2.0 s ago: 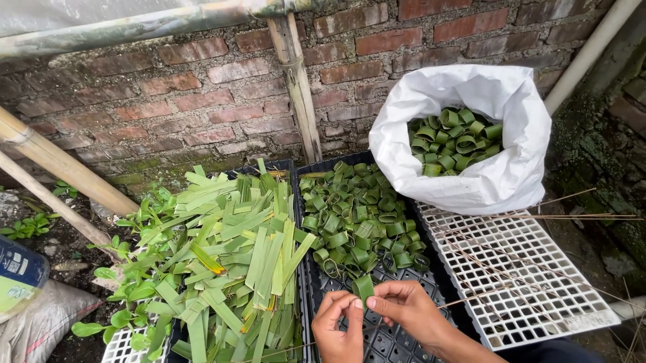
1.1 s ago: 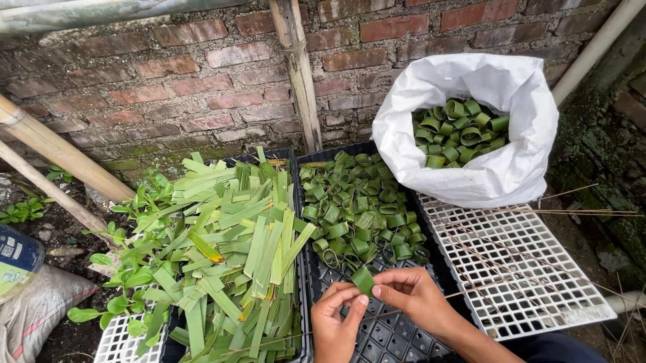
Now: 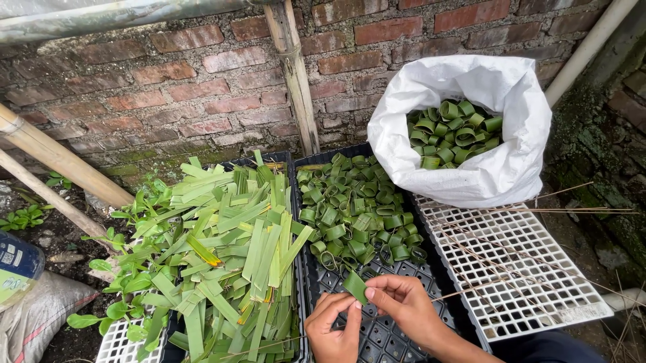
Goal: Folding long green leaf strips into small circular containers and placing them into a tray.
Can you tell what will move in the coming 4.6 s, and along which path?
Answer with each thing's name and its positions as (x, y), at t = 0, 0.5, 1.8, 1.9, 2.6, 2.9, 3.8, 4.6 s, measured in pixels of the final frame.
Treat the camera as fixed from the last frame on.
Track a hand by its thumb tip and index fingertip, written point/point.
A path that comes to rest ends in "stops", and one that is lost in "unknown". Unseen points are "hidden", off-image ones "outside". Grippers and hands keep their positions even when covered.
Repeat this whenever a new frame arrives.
green leaf strip rolled into a ring: (356, 287) (353, 288) (367, 291) (358, 285) (217, 275) (257, 269) (338, 280) (338, 288)
long thin brown stick: (376, 319) (376, 319) (376, 319) (376, 319) (359, 317) (388, 300) (462, 308) (468, 314)
left hand: (356, 299)/(361, 299) (356, 294)/(360, 297) (372, 301)/(375, 294) (365, 296)/(368, 290) (219, 280)/(209, 266) (258, 275)/(261, 266) (339, 290)/(343, 291) (336, 297)/(339, 284)
right hand: (366, 293)/(361, 287) (364, 296)/(360, 297) (374, 292)/(373, 294) (367, 287)/(365, 289) (256, 354)/(269, 351) (293, 313)/(290, 309) (354, 290)/(357, 289) (348, 295)/(349, 298)

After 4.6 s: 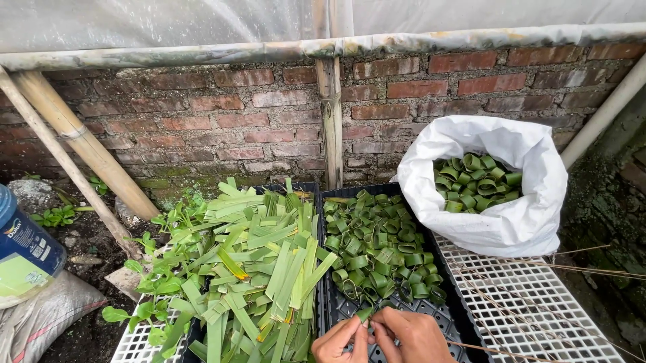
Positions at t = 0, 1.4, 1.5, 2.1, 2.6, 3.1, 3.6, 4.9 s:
green leaf strip rolled into a ring: (365, 314) (370, 307) (371, 310) (378, 329) (375, 327) (377, 328) (377, 326) (379, 321)
long thin brown stick: (495, 352) (493, 304) (494, 304) (486, 296) (484, 298) (477, 284) (480, 295) (513, 317)
left hand: (363, 323)/(368, 310) (371, 321)/(374, 315) (372, 321)/(374, 316) (375, 329)/(376, 343) (370, 326)/(374, 338) (374, 327)/(386, 335) (370, 325)/(374, 338) (368, 325)/(376, 328)
right hand: (375, 322)/(375, 326) (373, 320)/(377, 322) (373, 321)/(379, 324) (377, 334)/(381, 337) (381, 329)/(378, 335) (383, 329)/(383, 328) (385, 329)/(387, 330) (388, 327)/(388, 327)

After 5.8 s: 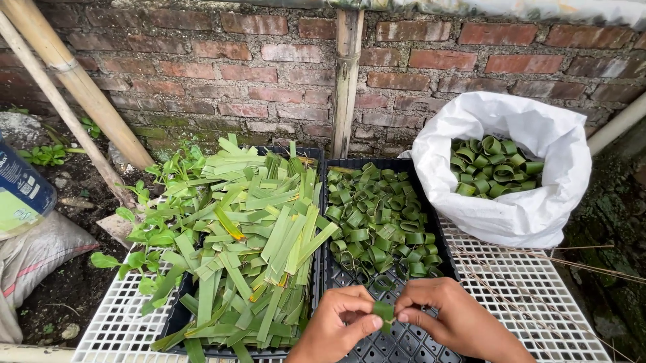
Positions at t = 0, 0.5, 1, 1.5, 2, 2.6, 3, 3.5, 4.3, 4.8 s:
green leaf strip rolled into a ring: (384, 315) (375, 300) (383, 284) (383, 284) (383, 284) (383, 284) hidden hidden hidden hidden
green leaf strip: (277, 233) (277, 233) (277, 233) (277, 233) (278, 229) (281, 232) (340, 270) (346, 289) (366, 295) (375, 296)
long thin brown stick: (515, 336) (519, 338) (535, 332) (528, 314) (430, 321) (413, 323) (408, 317) stops
left hand: (384, 320)/(387, 325) (373, 306)/(370, 316) (358, 284)/(347, 250) (370, 318)/(376, 323) (273, 247)/(267, 236) (273, 245)/(276, 241) (339, 279)/(338, 287) (339, 266)/(334, 281) (353, 284)/(363, 277) (353, 294)/(370, 297)
right hand: (394, 314)/(397, 321) (392, 304)/(403, 317) (400, 315)/(417, 327) (390, 316)/(395, 323) (366, 335)/(370, 343) (371, 334)/(363, 317) (357, 300)/(356, 272) (361, 317)/(346, 311) (364, 298)/(366, 305) (372, 306)/(374, 312)

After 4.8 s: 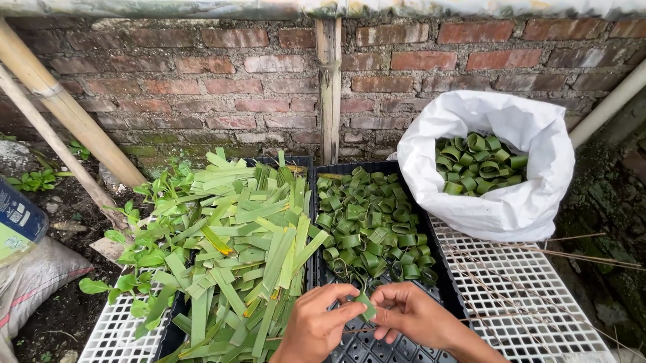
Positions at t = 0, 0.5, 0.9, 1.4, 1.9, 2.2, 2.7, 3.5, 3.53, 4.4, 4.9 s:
green leaf strip: (364, 307) (364, 308) (369, 298) (368, 288) (362, 283) (367, 288) (355, 288) (357, 288) (357, 288) (230, 258) (316, 274)
long thin brown stick: (444, 322) (444, 322) (444, 322) (444, 322) (444, 322) (444, 322) (444, 322) (444, 322) (444, 322) (444, 322) (453, 309)
left hand: (346, 304)/(363, 305) (346, 309)/(364, 311) (353, 305)/(362, 294) (364, 302)/(367, 304) (361, 297)/(364, 298) (364, 299)/(368, 300) (360, 294)/(361, 294) (359, 297)/(359, 296) (359, 297)/(359, 295) (246, 262)/(243, 253) (325, 276)/(333, 273)
right hand: (367, 313)/(369, 319) (372, 314)/(368, 321) (371, 308)/(369, 316) (370, 296)/(362, 297) (367, 296)/(366, 281) (368, 300)/(368, 302) (364, 307)/(359, 299) (361, 305)/(360, 304) (361, 305)/(359, 303) (280, 344)/(281, 331) (353, 289)/(344, 285)

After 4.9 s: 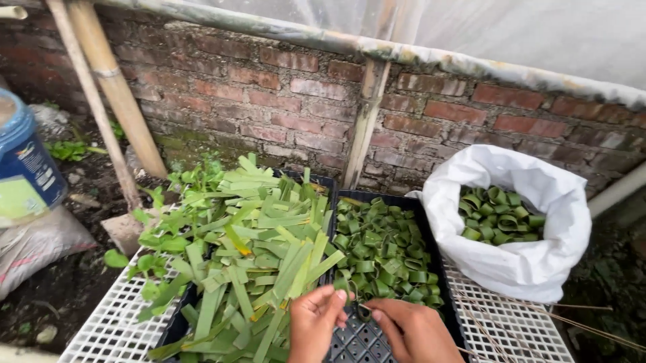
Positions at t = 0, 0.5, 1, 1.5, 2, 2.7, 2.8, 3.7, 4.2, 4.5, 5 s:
green leaf strip: (342, 288) (367, 309) (372, 313) (370, 310) (368, 310) (364, 305) (365, 306) (365, 306) (368, 307) (370, 307) (375, 307)
long thin brown stick: (467, 351) outside outside (442, 360) outside hidden hidden outside (497, 339) (498, 333) (489, 336)
left hand: (344, 294)/(352, 293) (374, 320)/(374, 309) (373, 321)/(378, 310) (371, 316)/(374, 308) (366, 319)/(367, 307) (362, 313)/(365, 304) (363, 314)/(365, 305) (362, 313)/(366, 303) (373, 319)/(368, 300) (373, 318)/(374, 304) (375, 316)/(380, 306)
right hand: (372, 311)/(362, 306) (389, 324)/(385, 322) (381, 326)/(380, 326) (375, 322)/(375, 322) (373, 321)/(373, 324) (368, 316)/(362, 322) (367, 316)/(365, 325) (373, 316)/(372, 320) (379, 319)/(376, 316) (378, 318)/(377, 322) (380, 316)/(380, 324)

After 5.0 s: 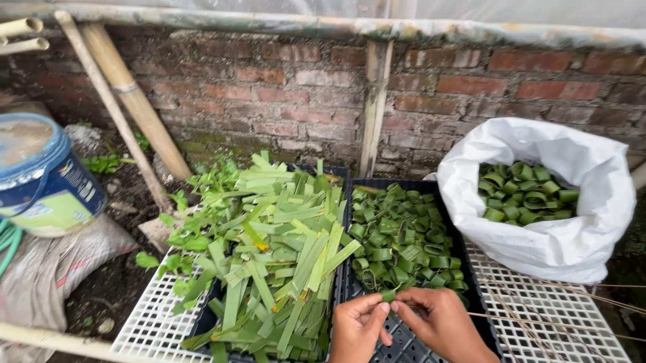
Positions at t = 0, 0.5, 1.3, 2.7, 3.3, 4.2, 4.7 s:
green leaf strip: (389, 295) (390, 295) (389, 307) (394, 309) (392, 304) (395, 310) (398, 310)
long thin brown stick: (515, 320) (514, 321) (508, 312) (515, 300) (531, 316) (510, 357) (528, 351)
left hand: (389, 305)/(395, 294) (389, 307)/(388, 295) (387, 312)/(393, 312) (389, 311)/(396, 303) (391, 313)/(392, 315) (395, 318)/(397, 315) (394, 319)/(399, 314)
right hand: (393, 304)/(395, 312) (393, 307)/(393, 305) (393, 313)/(394, 317) (404, 310)/(403, 313) (401, 314)/(402, 313) (407, 317)/(406, 318) (409, 314)/(422, 331)

